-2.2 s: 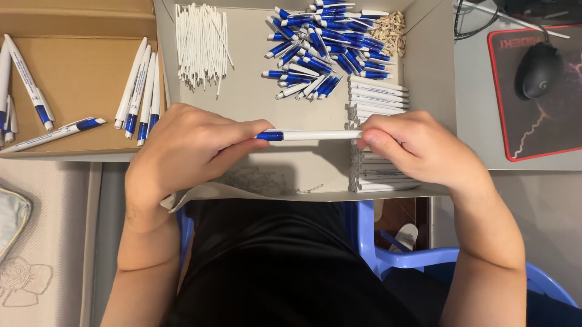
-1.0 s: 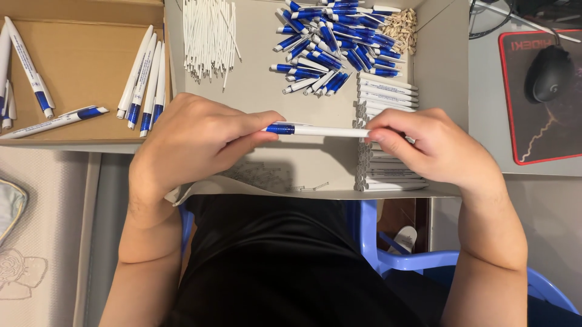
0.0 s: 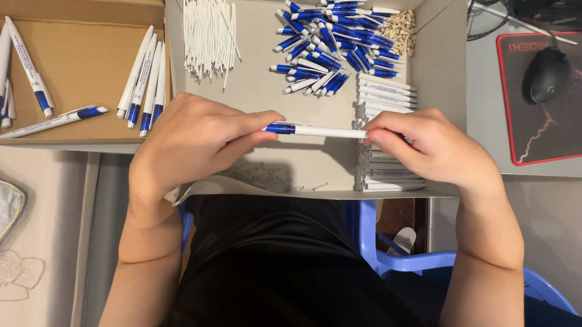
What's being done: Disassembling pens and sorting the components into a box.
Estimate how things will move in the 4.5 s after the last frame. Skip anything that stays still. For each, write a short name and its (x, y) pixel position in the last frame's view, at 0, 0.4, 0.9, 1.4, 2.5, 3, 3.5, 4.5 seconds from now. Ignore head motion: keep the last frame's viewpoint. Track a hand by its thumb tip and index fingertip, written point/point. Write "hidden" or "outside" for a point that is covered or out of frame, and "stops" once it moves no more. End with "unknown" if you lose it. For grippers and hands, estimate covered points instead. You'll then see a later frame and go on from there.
blue pen top with white clip: (280, 129) (278, 128) (278, 127) (280, 128) (282, 130) (268, 110) (265, 105) (337, 105)
small beige click piece: hidden hidden hidden hidden hidden (308, 120) (301, 127) (279, 162)
left hand: (272, 130)/(263, 139) (270, 129)/(273, 132) (269, 130)/(275, 129) (268, 131)/(279, 126) (271, 132)/(273, 134) (256, 118)/(269, 108) (256, 114)/(265, 106) (327, 108)/(332, 92)
right hand: (375, 134)/(368, 142) (379, 135)/(368, 136) (377, 135)/(367, 133) (377, 138)/(362, 144) (370, 144)/(365, 148) (370, 142)/(371, 135) (371, 141)/(370, 135) (365, 141)/(362, 139)

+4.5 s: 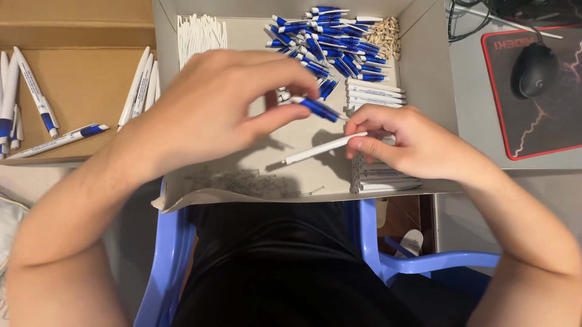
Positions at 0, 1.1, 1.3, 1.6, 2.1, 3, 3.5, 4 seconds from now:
white pen barrel: (326, 147) (297, 131) (297, 124) (291, 120) (293, 114) (328, 114) (327, 117) (293, 98)
blue pen top with white clip: (317, 109) (319, 123) (314, 119) (309, 113) (309, 106) hidden hidden hidden
left hand: (308, 112)/(312, 98) (307, 123)/(310, 121) (304, 121)/(304, 115) (297, 116)/(297, 109) (299, 110)/(297, 101) unknown
right hand: (353, 143)/(350, 141) (339, 117)/(324, 119) (352, 90)/(334, 99) (416, 24)/(403, 31) (390, 34)/(401, 45) (356, 114)/(346, 114) (352, 118)/(344, 117) (321, 92)/(320, 97)

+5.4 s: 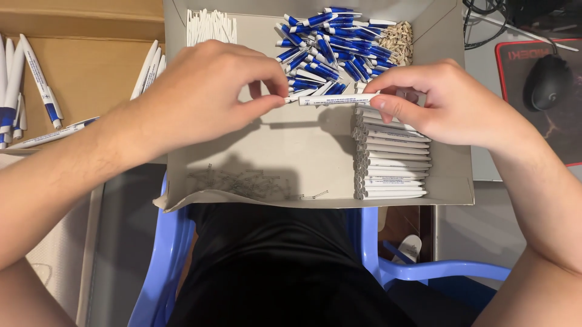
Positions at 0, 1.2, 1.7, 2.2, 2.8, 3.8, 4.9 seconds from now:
white pen barrel: (341, 100) (381, 107) (409, 64) (369, 70) (363, 90) (361, 94) (389, 122)
thin white ink refill: (292, 99) (290, 91) (300, 96) (283, 85) hidden hidden hidden
left hand: (274, 94)/(277, 103) (244, 77)/(253, 76) (254, 78)/(263, 77) (256, 72)/(267, 71) (220, 28)/(235, 28) (301, 132)/(275, 137) (190, 109)/(188, 121)
right hand: (375, 103)/(369, 104) (417, 116)/(402, 113) (421, 85)/(408, 117) (358, 120)/(384, 121) (363, 128)/(386, 124) (383, 102)/(375, 122) (422, 133)/(416, 123)

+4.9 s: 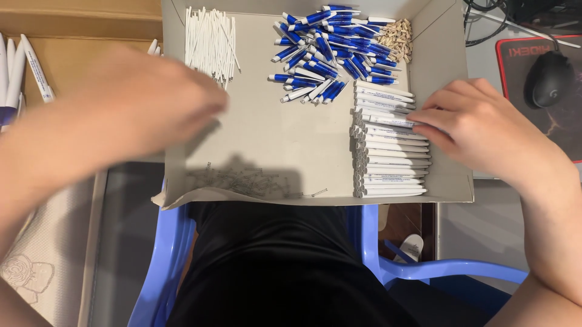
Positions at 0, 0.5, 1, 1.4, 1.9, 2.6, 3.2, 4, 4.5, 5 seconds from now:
white pen barrel: (141, 75) (141, 75) (141, 71) outside (321, 126) (322, 136) (335, 144) (331, 143) (338, 140) (338, 136)
blue pen top with white clip: (128, 115) (128, 115) (124, 110) hidden hidden (270, 138) (285, 144) (282, 146) (285, 138) (288, 133)
left hand: (186, 107)/(184, 119) (109, 61)/(102, 62) (133, 93)/(121, 95) (85, 38)/(81, 29) (290, 129)/(291, 127) (276, 149)/(282, 130) (276, 151)/(284, 139) (271, 158)/(267, 152) (275, 142)/(256, 153) (280, 143)/(290, 123)
right hand: (419, 129)/(413, 119) (413, 133)/(404, 123) (412, 132)/(402, 118) (417, 117)/(410, 116) (343, 127)/(331, 99) (333, 140)/(325, 134) (361, 153)/(346, 140) (362, 139)/(353, 146) (356, 150)/(348, 144) (360, 142)/(346, 143)

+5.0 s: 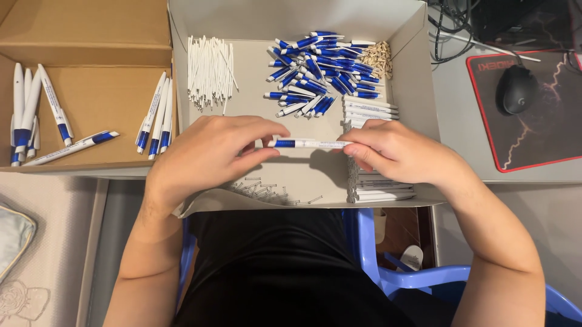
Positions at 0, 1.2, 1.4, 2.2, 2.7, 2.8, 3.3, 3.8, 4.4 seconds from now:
left hand: (277, 153)/(286, 135) (280, 146)/(274, 145) (283, 157)/(285, 151) (283, 162)/(293, 140) (277, 155)/(283, 147) stops
right hand: (349, 149)/(337, 152) (353, 138)/(349, 146) (350, 143)/(345, 151) (348, 141)/(345, 148) (351, 145)/(344, 138) (355, 137)/(346, 140) (354, 141)/(350, 144) (356, 139)/(346, 140) (352, 143)/(347, 145)

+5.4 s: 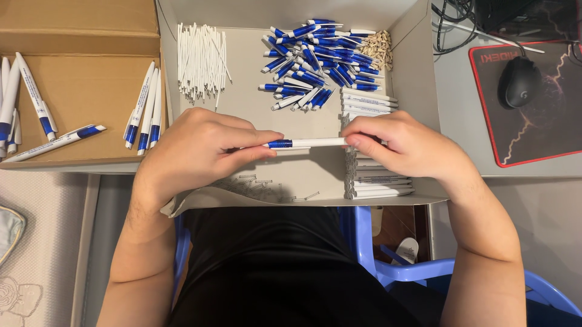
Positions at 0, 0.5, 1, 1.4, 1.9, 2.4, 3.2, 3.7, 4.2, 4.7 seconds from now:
white pen barrel: (328, 142) (329, 143) (329, 143) (331, 144) (330, 145) (330, 146) (333, 146) (335, 145) (341, 143) (348, 139)
left hand: (270, 152)/(279, 145) (269, 153)/(280, 144) (269, 152)/(279, 145) (269, 153)/(279, 144) (269, 153)/(279, 144) (269, 154)/(279, 144) (272, 157)/(280, 144) (273, 156)/(277, 146) (272, 154)/(278, 140) (263, 139)/(273, 127)
right hand: (352, 141)/(345, 142) (350, 144)/(345, 147) (351, 143)/(342, 144) (348, 152)/(346, 141) (348, 153)/(346, 143) (348, 152)/(344, 145) (347, 155)/(346, 142) (350, 152)/(342, 144) (350, 152)/(347, 140) (356, 144)/(356, 139)

